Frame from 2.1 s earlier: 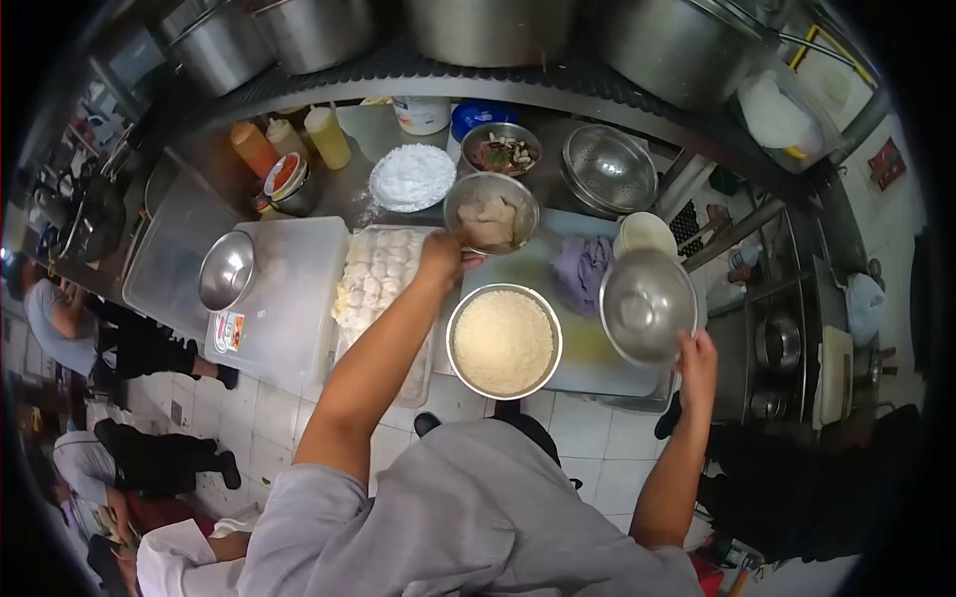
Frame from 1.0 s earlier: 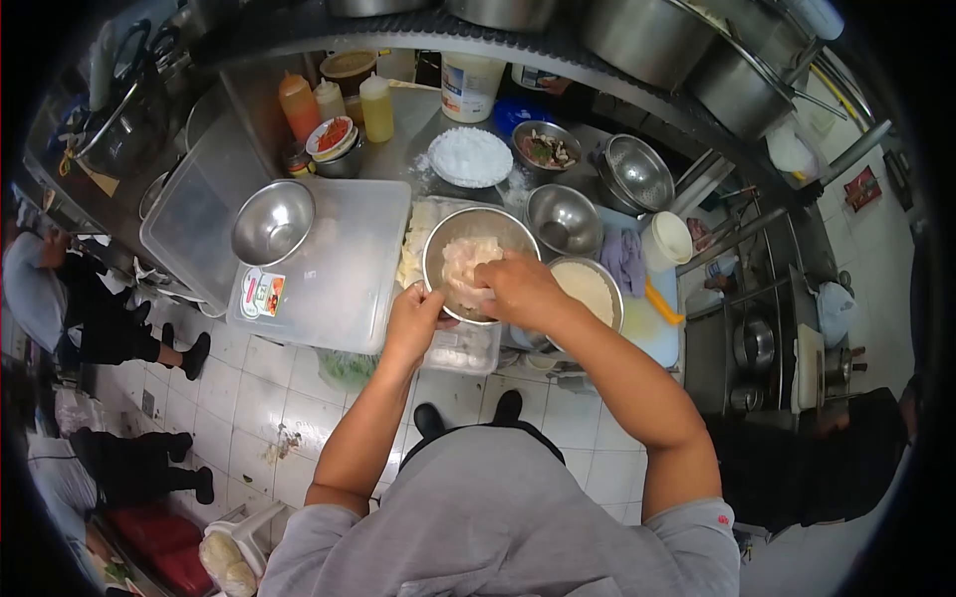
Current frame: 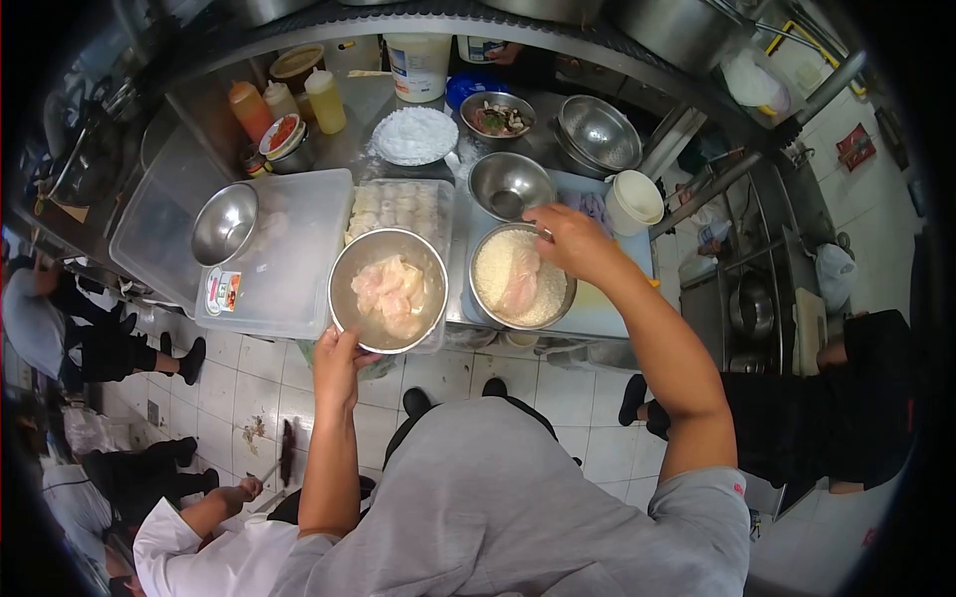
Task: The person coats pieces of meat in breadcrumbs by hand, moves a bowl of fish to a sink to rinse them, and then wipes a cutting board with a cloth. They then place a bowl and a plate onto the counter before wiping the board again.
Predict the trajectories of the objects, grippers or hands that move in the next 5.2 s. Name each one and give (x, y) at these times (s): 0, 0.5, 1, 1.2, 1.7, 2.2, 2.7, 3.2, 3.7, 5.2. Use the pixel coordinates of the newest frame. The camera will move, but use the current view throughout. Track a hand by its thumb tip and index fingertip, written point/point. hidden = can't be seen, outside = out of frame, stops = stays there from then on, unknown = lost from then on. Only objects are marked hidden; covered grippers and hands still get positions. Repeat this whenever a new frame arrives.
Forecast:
steel bowl of raw meat: (388, 291) (386, 304) (387, 309) (392, 308) (386, 311) (397, 310) (387, 313) (381, 319) (382, 321) (394, 321)
left hand: (354, 325)/(365, 318) (352, 340)/(363, 335) (355, 341)/(364, 338) (356, 341)/(367, 338) (353, 343)/(364, 340) (363, 342)/(372, 340) (354, 350)/(364, 347) (349, 355)/(361, 352) (348, 352)/(358, 349) (363, 354)/(374, 350)
right hand: (540, 247)/(533, 228) (544, 280)/(543, 249) (513, 302)/(520, 277) (517, 280)/(521, 267) (549, 292)/(553, 269) (535, 259)/(538, 255) (504, 274)/(508, 280) (514, 254)/(517, 260) (516, 243)/(520, 249) (515, 255)/(521, 264)

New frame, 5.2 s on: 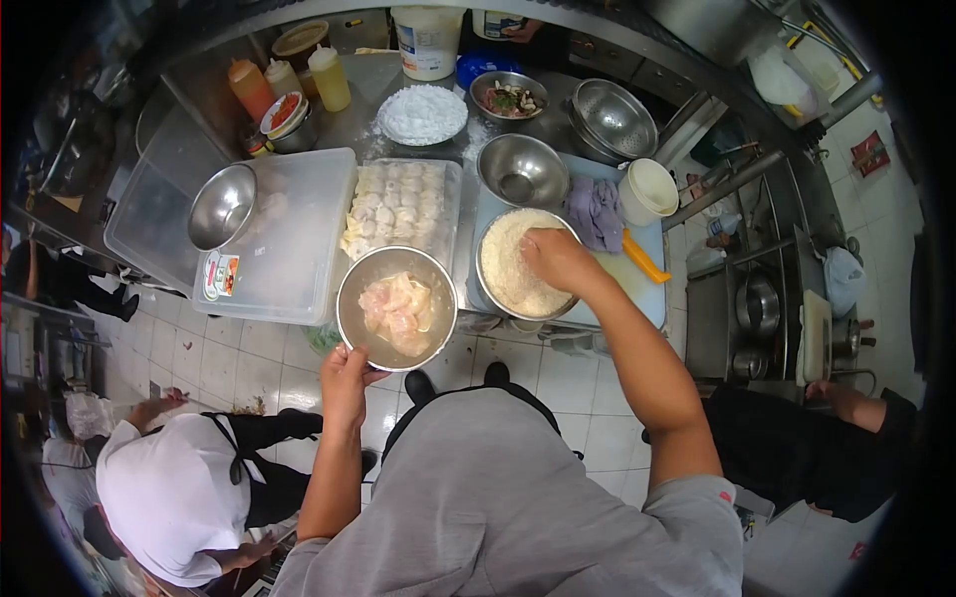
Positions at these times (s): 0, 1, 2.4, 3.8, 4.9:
steel bowl of raw meat: (396, 309) (420, 319) (416, 322) (435, 320) (435, 320)
left hand: (362, 344)/(374, 339) (381, 352)/(393, 344) (379, 352)/(390, 345) (394, 346)/(408, 343) (398, 349)/(408, 348)
right hand: (525, 244)/(530, 252) (501, 265)/(511, 271) (544, 263)/(540, 242) (513, 248)/(519, 257) (541, 252)/(549, 237)

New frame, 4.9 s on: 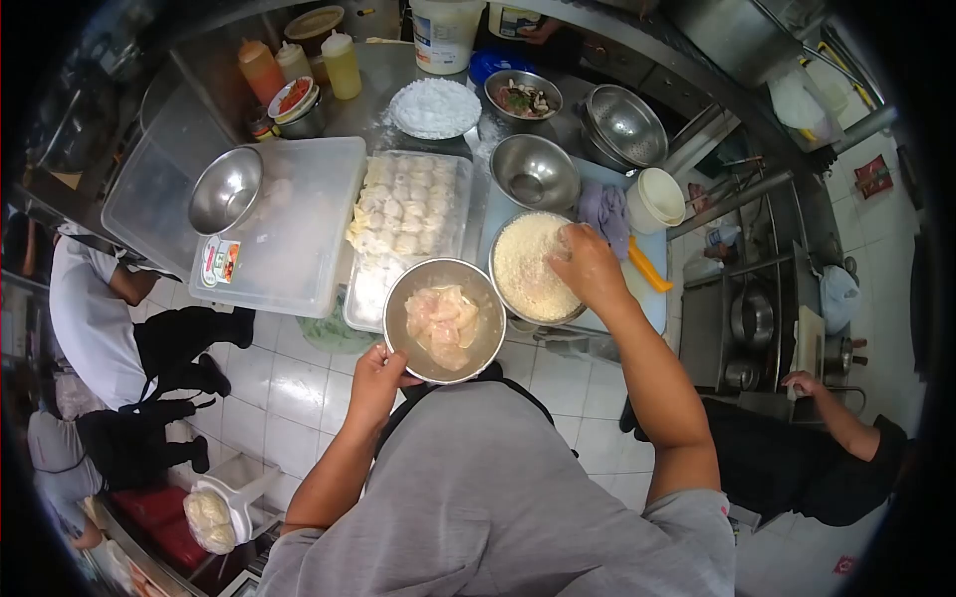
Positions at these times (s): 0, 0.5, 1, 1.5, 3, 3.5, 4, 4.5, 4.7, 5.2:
steel bowl of raw meat: (444, 319) (442, 319) (443, 320) (444, 321) (417, 259) (427, 269) (402, 283) stops
meat fillet: (545, 266) (544, 268) (541, 269) (533, 277) (548, 180) stops
meat fillet: hidden hidden hidden hidden hidden (435, 268) (540, 207) (563, 241) (553, 273) (549, 264)
left hand: (404, 348)/(414, 346) (403, 348)/(415, 345) (403, 351)/(413, 348) (404, 355)/(414, 353) (377, 297)/(386, 301) (389, 304)/(398, 309) (369, 315)/(379, 315) (367, 306)/(376, 310) (366, 309)/(376, 319) (414, 349)/(409, 350)
right hand: (554, 256)/(562, 241) (565, 267)/(578, 250) (551, 235)/(553, 244) (530, 270)/(539, 277) (464, 219)/(465, 198) (437, 258)/(437, 245) (561, 197)/(548, 187) (576, 240)/(568, 219) (569, 275)/(553, 252) (574, 298)/(580, 258)

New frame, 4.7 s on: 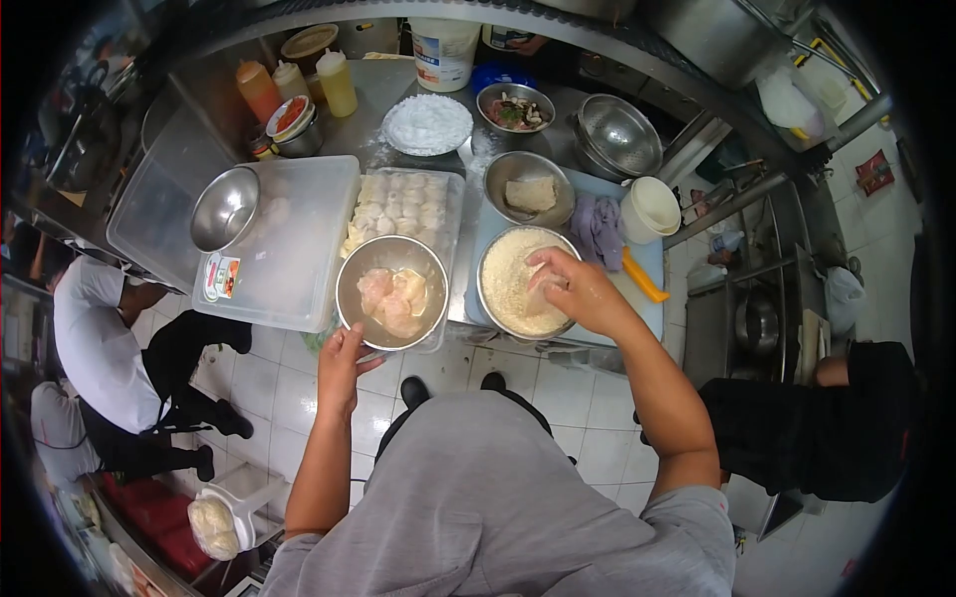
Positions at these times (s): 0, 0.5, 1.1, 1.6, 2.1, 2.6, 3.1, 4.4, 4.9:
meat fillet: (538, 287) (534, 278) (528, 281) hidden hidden hidden (525, 303) hidden (535, 283)
left hand: (356, 323)/(366, 333) (396, 363)/(391, 363) (505, 345)/(501, 328) (516, 347)/(505, 333) (513, 350)/(500, 337) (515, 345)/(502, 333) stops
right hand: (553, 288)/(537, 266) (560, 311)/(566, 271) (550, 319)/(557, 286) (527, 277)/(533, 279) (525, 278)/(527, 283) (532, 310)/(537, 290) (534, 308)/(537, 287) (519, 282)/(524, 287) (550, 269)/(557, 259)

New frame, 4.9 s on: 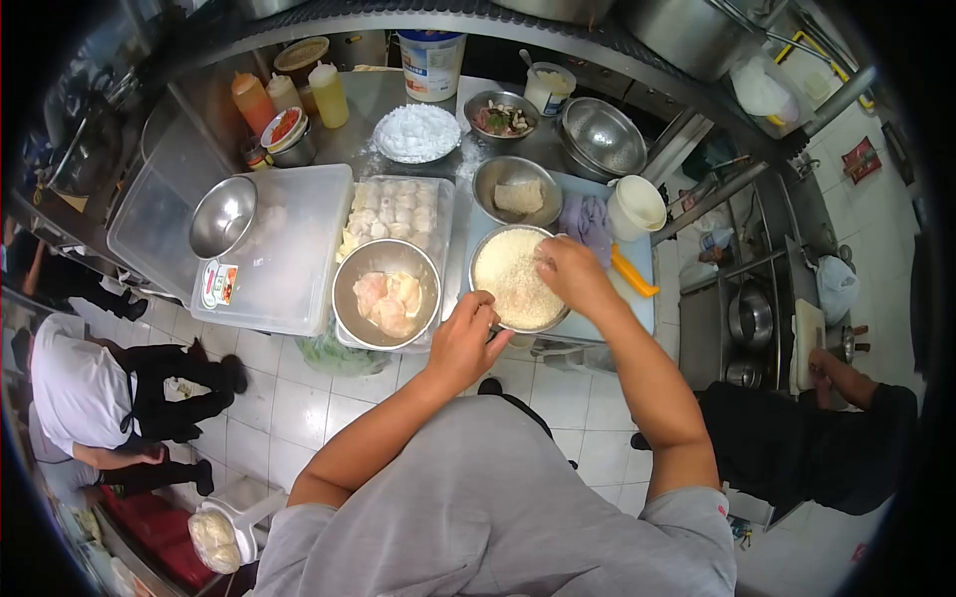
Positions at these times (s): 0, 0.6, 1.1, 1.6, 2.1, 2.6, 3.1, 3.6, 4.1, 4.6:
meat fillet: (526, 279) (522, 281) (523, 287) (523, 291) (529, 280) (533, 184) (516, 199) stops
meat fillet: hidden hidden hidden hidden hidden hidden (396, 287) (403, 282) (517, 286) (525, 270)
left hand: (508, 335)/(492, 322) (507, 332)/(492, 321) (506, 334)/(492, 322) (511, 335)/(496, 320) (418, 349)/(408, 343) (338, 331)/(332, 325) (358, 333)/(350, 328) (360, 336)/(350, 329) (406, 349)/(397, 337) (502, 336)/(496, 317)
right hand: (540, 265)/(546, 255) (541, 283)/(548, 258) (527, 257)/(530, 265) (529, 270)/(533, 276) (536, 277)/(538, 261) (547, 175)/(550, 167) (405, 294)/(400, 289) (417, 284)/(408, 267) (535, 287)/(515, 274) (555, 287)/(554, 258)

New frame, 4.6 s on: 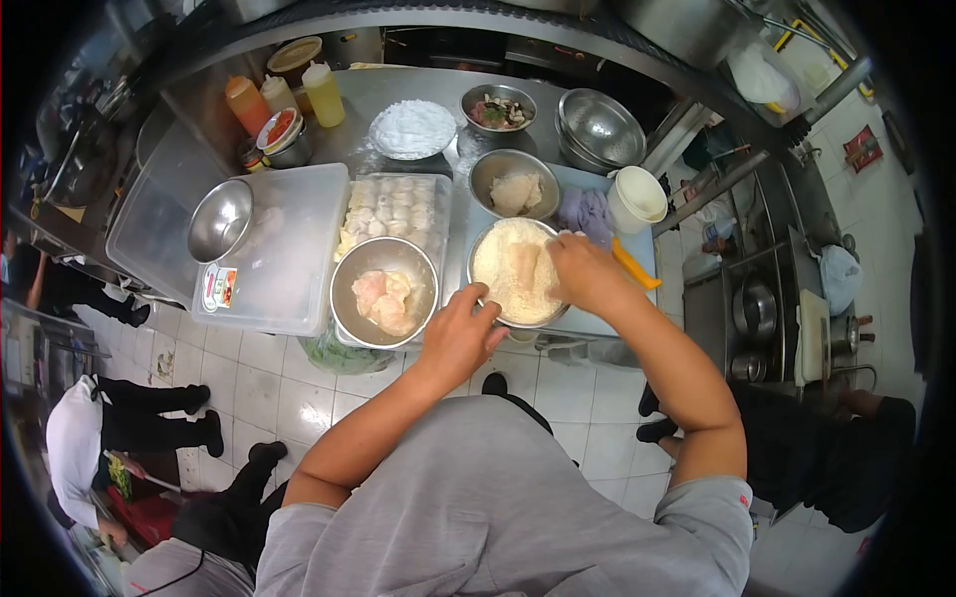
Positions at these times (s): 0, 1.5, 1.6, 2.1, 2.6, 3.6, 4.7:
meat fillet: (524, 266) (521, 267) (515, 284) (527, 269) (524, 274) (514, 283) (524, 277)
left hand: (502, 333)/(494, 314) (503, 325)/(488, 303) (501, 331)/(487, 310) (502, 327)/(486, 308) (501, 328)/(486, 307) (501, 326)/(487, 306) (473, 344)/(465, 321)
right hand: (555, 282)/(553, 252) (520, 257)/(525, 259) (516, 277)/(520, 281) (538, 251)/(543, 244) (534, 271)/(535, 252) (516, 276)/(521, 283) (537, 282)/(532, 260)

